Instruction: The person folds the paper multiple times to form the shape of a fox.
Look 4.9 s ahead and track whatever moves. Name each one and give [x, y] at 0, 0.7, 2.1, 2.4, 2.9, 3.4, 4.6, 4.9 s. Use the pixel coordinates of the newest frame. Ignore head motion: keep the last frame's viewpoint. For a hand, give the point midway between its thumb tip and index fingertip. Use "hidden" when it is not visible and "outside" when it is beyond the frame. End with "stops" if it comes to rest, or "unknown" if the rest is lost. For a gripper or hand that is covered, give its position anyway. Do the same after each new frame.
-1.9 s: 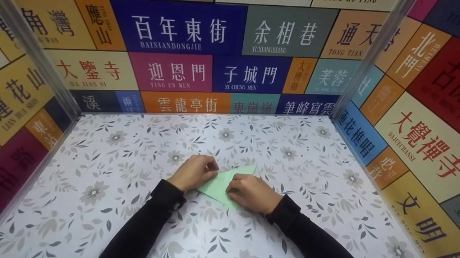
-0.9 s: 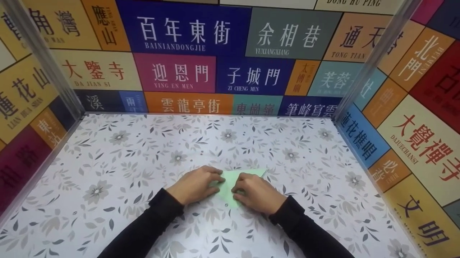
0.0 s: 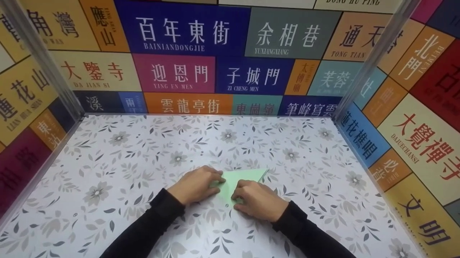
right hand: [238, 200] [240, 200] [239, 190] [237, 189] [238, 184] [239, 175] [237, 170] [235, 169]

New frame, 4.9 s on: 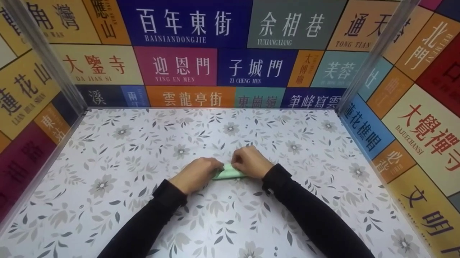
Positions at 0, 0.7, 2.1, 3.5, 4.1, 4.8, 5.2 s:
left hand: [226, 167] [225, 168] [226, 167] [235, 174] [236, 175] [232, 175] [229, 175]

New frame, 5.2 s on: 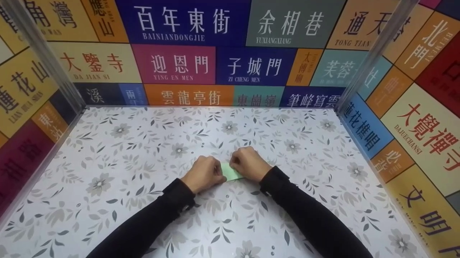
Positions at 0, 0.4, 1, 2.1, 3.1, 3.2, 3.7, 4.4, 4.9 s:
right hand: [238, 161] [238, 161] [237, 161] [238, 161] [236, 173] [236, 173] [235, 174] [238, 174] [249, 172]

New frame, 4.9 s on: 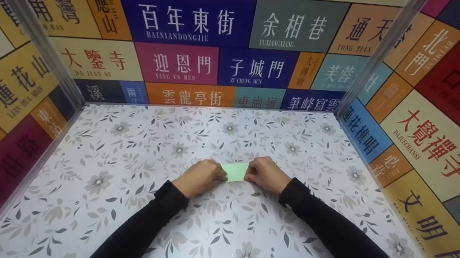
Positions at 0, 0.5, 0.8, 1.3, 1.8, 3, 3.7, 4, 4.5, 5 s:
light green origami paper: [232, 171] [233, 172] [234, 172] [234, 172] [235, 172] [241, 172] stops
left hand: [229, 177] [231, 177] [230, 177] [230, 177] [230, 177] [234, 176] [234, 175] [236, 172] stops
right hand: [250, 174] [258, 174] [261, 173] [261, 173] [262, 166] [262, 165] [264, 163] stops

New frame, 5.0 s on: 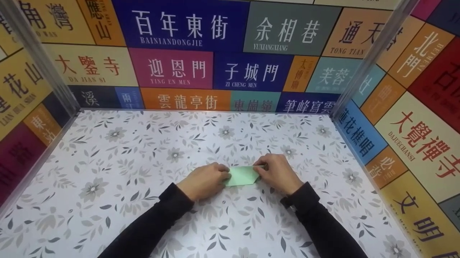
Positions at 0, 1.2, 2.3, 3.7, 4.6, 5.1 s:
light green origami paper: [238, 176] [232, 178] [231, 179] [231, 181] [236, 185] [236, 186]
right hand: [258, 165] [245, 185] [242, 189] [239, 190] [249, 179] [247, 182]

